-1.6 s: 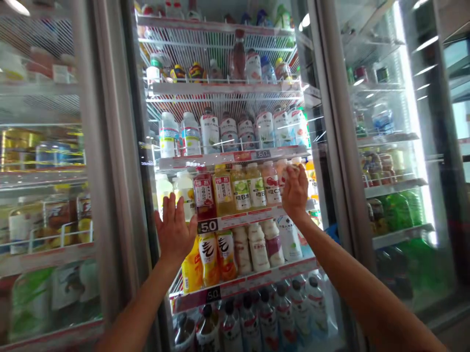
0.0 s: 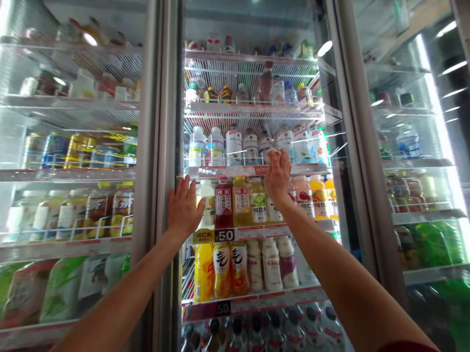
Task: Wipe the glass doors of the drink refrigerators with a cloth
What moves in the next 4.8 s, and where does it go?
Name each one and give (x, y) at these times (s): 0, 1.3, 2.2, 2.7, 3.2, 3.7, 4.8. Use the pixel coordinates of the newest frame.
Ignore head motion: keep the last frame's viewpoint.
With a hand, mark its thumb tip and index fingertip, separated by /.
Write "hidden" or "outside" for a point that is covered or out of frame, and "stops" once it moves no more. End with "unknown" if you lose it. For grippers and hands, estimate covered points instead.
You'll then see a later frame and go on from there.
small whitish cloth: (273, 156) (232, 158) (321, 158) (314, 179) (299, 186) (321, 185) (342, 234)
left hand: (203, 198)/(195, 180) (194, 183)/(185, 162) (243, 179)/(237, 161) (267, 184)/(263, 166) (255, 195)/(254, 176) (244, 218)/(243, 199) (284, 263)/(285, 242)
right hand: (265, 174)/(261, 155) (248, 162)/(235, 151) (312, 171)/(309, 156) (321, 186)/(319, 171) (303, 192)/(297, 179) (306, 202)/(307, 186) (330, 250)/(331, 233)

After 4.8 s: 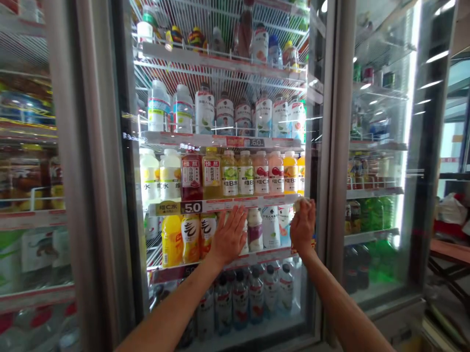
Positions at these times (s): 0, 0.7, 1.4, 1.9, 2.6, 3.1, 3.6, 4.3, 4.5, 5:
small whitish cloth: (301, 205) (284, 231) (219, 251) (201, 235) (154, 285) (141, 207) (121, 219) (127, 154) (137, 136) (248, 125)
left hand: (245, 232)/(248, 213) (234, 262)/(235, 241) unknown
right hand: (290, 220)/(292, 205) (277, 245)/(277, 230) (231, 250)/(215, 241) (208, 257)/(193, 248) (164, 290)/(143, 286) (150, 236)/(128, 226) (137, 220)/(112, 214) (141, 168)/(119, 156) (152, 156)/(130, 141) (235, 139)/(235, 119)

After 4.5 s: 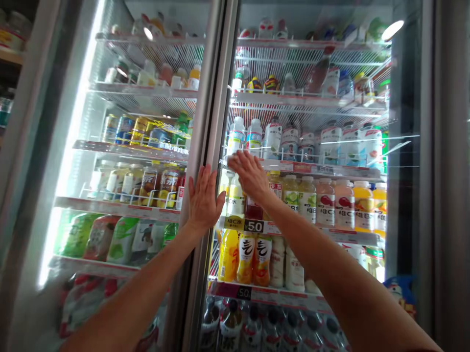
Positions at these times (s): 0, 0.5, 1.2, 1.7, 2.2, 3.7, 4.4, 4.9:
small whitish cloth: (234, 161) (332, 156) (299, 159) (347, 168) (334, 162) (278, 159) (312, 199) (282, 194)
left hand: (223, 193)/(217, 170) (244, 190)/(241, 170) (259, 172)/(251, 153) (260, 173)/(251, 154) (259, 173)/(252, 153) (289, 177)/(294, 168) (305, 207)/(313, 199) (291, 214)/(301, 204)
right hand: (240, 177)/(229, 165) (315, 168)/(317, 149) (310, 172)/(303, 155) (340, 183)/(334, 166) (340, 175)/(332, 159) (346, 194)/(354, 177) (348, 199)/(352, 183) (335, 218)/(342, 200)

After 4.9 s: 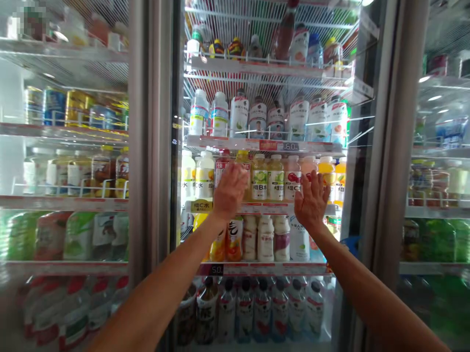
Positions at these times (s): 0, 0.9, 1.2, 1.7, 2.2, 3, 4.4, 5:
small whitish cloth: (242, 173) (258, 226) (233, 210) hidden hidden (253, 216) hidden (304, 183)
left hand: (251, 193)/(260, 182) (242, 230)/(254, 223) (231, 231)/(242, 221) (235, 273)/(246, 269) (211, 258)/(222, 253) (250, 235)/(260, 227) (344, 239)/(350, 238) (301, 204)/(312, 199)
right hand: (296, 194)/(301, 175) (279, 217)/(283, 199) (277, 220)/(282, 202) (262, 252)/(256, 234) (257, 256)/(251, 237) (291, 245)/(293, 226) (375, 244)/(385, 225) (342, 229)/(350, 208)

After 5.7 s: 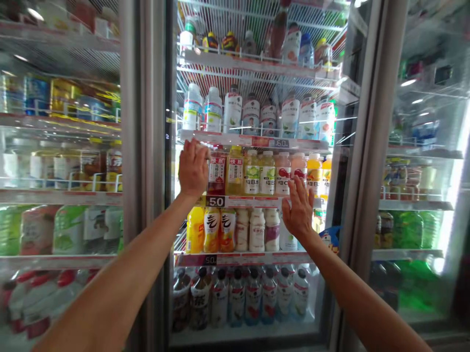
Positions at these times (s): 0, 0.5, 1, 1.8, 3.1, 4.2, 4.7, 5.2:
small whitish cloth: (204, 153) (207, 172) hidden hidden (255, 145) (265, 152) (307, 167) (335, 196)
left hand: (213, 168)/(217, 154) (208, 187)/(216, 176) (222, 216)/(233, 211) (235, 206)/(247, 201) (258, 164)/(267, 154) (221, 188)/(218, 165) (230, 200)/(227, 179) (237, 220)/(237, 201)
right hand: (284, 201)/(290, 180) (266, 199)/(270, 178) (260, 201)/(262, 181) (271, 203)/(273, 184) (294, 201)/(300, 183) (277, 165)/(275, 148) (299, 180)/(306, 163) (312, 206)/(324, 192)

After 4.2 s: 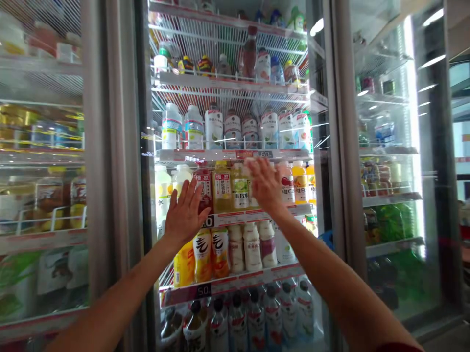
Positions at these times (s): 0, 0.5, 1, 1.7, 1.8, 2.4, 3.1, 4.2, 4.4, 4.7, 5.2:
small whitish cloth: (250, 166) (293, 177) (323, 202) (314, 231) (320, 231) (265, 268) (218, 297) (229, 306) (251, 286) (270, 277) (324, 250)
left hand: (208, 208)/(203, 185) (219, 220)/(214, 199) (229, 241)/(227, 221) (231, 258)/(229, 239) (231, 261)/(229, 242) (224, 295)/(223, 273) (177, 337)/(174, 309) outside/(185, 329) outside/(202, 322) (222, 341)/(226, 312) (231, 320)/(233, 296)
right hand: (264, 178)/(260, 161) (287, 190)/(291, 173) (304, 215)/(313, 200) (301, 245)/(307, 230) (303, 245)/(312, 230) (275, 276)/(271, 261) (233, 304)/(219, 296) (241, 316)/(226, 304) (257, 305)/(246, 290) (274, 290)/(269, 273) (307, 267)/(315, 252)

